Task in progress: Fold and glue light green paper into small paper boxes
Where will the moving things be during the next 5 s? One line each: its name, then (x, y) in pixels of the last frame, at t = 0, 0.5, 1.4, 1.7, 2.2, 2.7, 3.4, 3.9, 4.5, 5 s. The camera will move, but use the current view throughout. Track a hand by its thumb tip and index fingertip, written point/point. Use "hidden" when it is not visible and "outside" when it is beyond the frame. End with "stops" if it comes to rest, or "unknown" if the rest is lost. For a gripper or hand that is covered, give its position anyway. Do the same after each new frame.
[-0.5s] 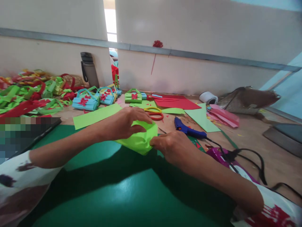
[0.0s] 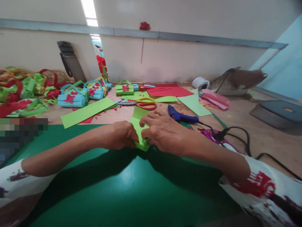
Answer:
light green folded paper: (140, 128) (144, 127) (141, 129) (143, 127) (144, 126) (145, 128) (147, 132) (146, 134) (147, 134) (144, 132)
left hand: (135, 145)/(135, 152) (133, 141)/(138, 146) (135, 155)/(130, 152) (142, 141)/(136, 148) (149, 147)/(147, 151) (150, 150)/(144, 150) (150, 161)/(138, 153) (143, 164)/(133, 159) (136, 153)/(137, 169) (135, 153)/(132, 158)
right hand: (151, 136)/(148, 143) (155, 151)/(153, 153) (154, 144)/(148, 149) (158, 145)/(153, 148) (162, 141)/(152, 147) (160, 143)/(151, 150) (162, 143)/(159, 151) (158, 141)/(159, 149) (159, 142)/(161, 151) (159, 152)/(153, 160)

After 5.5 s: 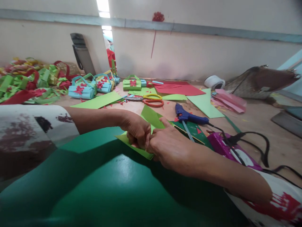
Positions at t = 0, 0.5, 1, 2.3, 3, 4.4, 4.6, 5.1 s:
light green folded paper: (149, 127) (148, 126) (146, 125) (155, 106) (154, 107) (147, 105) (147, 105) (150, 106)
left hand: (140, 150)/(140, 145) (140, 147)/(145, 143) (142, 135)/(147, 138) (145, 116)/(152, 113) (145, 120)/(149, 119) (139, 121)/(141, 125) (138, 120)/(140, 123) (143, 124)/(149, 129)
right hand: (161, 152)/(161, 161) (155, 151)/(155, 159) (155, 144)/(155, 151) (150, 118)/(149, 119) (152, 120)/(162, 121) (167, 124)/(158, 126) (163, 120)/(160, 120) (161, 127)/(154, 128)

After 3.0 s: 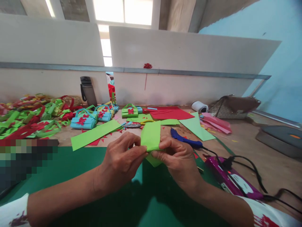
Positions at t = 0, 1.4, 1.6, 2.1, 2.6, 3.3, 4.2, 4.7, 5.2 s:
light green folded paper: (151, 141) (145, 138) (144, 137) (147, 139) (149, 141) (149, 139) (154, 141) stops
left hand: (143, 152)/(147, 151) (139, 154)/(141, 158) (137, 152)/(140, 155) (143, 156)/(148, 161) (141, 155)/(148, 156) (145, 156)/(145, 157) (145, 157)/(141, 158) (147, 158)/(143, 168) (143, 159)/(137, 170)
right hand: (150, 153)/(159, 153) (163, 155)/(156, 158) (159, 152)/(157, 152) (158, 158)/(152, 160) (162, 155)/(156, 159) (160, 157)/(152, 160) (160, 159)/(152, 163) (156, 158)/(152, 162) (154, 158)/(150, 163)

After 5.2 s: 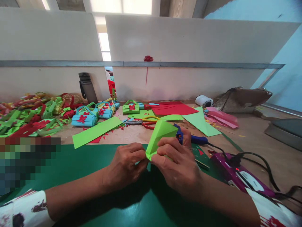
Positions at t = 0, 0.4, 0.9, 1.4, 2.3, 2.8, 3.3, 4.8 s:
light green folded paper: (159, 137) (159, 137) (159, 136) (159, 136) (154, 134) (150, 135) (147, 134) (149, 135)
left hand: (145, 157)/(139, 168) (146, 156)/(140, 168) (146, 158)/(139, 169) (146, 159)/(140, 170) (142, 155)/(148, 159) (143, 154)/(145, 161) (147, 159)/(151, 161) (136, 139)/(134, 146)
right hand: (158, 157)/(153, 161) (158, 157)/(153, 161) (160, 158)/(152, 162) (157, 160)/(152, 166) (161, 153)/(156, 157) (161, 152)/(155, 155) (163, 149)/(158, 157) (175, 139)/(170, 144)

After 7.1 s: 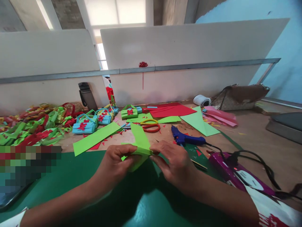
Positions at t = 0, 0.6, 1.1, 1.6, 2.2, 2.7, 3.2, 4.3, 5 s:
light green folded paper: (141, 146) (143, 146) (144, 146) (145, 145) (143, 143) (144, 141) (145, 139) (145, 142) (142, 140)
left hand: (143, 156)/(144, 161) (142, 154)/(143, 164) (145, 156)/(145, 156) (145, 153)/(143, 155) (145, 155)/(144, 158) (139, 153)/(144, 151) (142, 155)/(148, 162) (137, 159)/(143, 166) (137, 159)/(146, 163)
right hand: (152, 154)/(149, 153) (154, 154)/(151, 154) (155, 154)/(151, 154) (154, 152)/(152, 152) (156, 153)/(154, 157) (163, 155)/(155, 157) (159, 157)/(151, 160) (163, 158)/(156, 164) (157, 149)/(156, 150)

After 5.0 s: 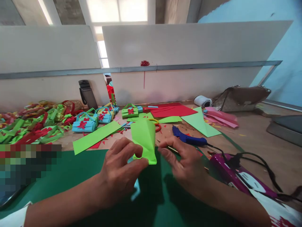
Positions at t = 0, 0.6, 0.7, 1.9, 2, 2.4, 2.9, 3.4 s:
light green folded paper: (144, 141) (147, 141) (148, 141) (145, 137) (145, 137) (147, 138) (144, 143) (133, 141)
left hand: (138, 159)/(148, 164) (142, 158)/(147, 164) (142, 158)/(147, 165) (147, 161)/(151, 166) (146, 161)/(151, 166) (135, 151)/(138, 158) (104, 132)/(112, 138) (125, 146)/(127, 143)
right hand: (160, 149)/(159, 151) (162, 159)/(150, 162) (162, 158)/(151, 163) (161, 163)/(156, 171) (163, 162)/(156, 170) (166, 154)/(161, 161) (166, 135)/(170, 140) (155, 160)/(157, 159)

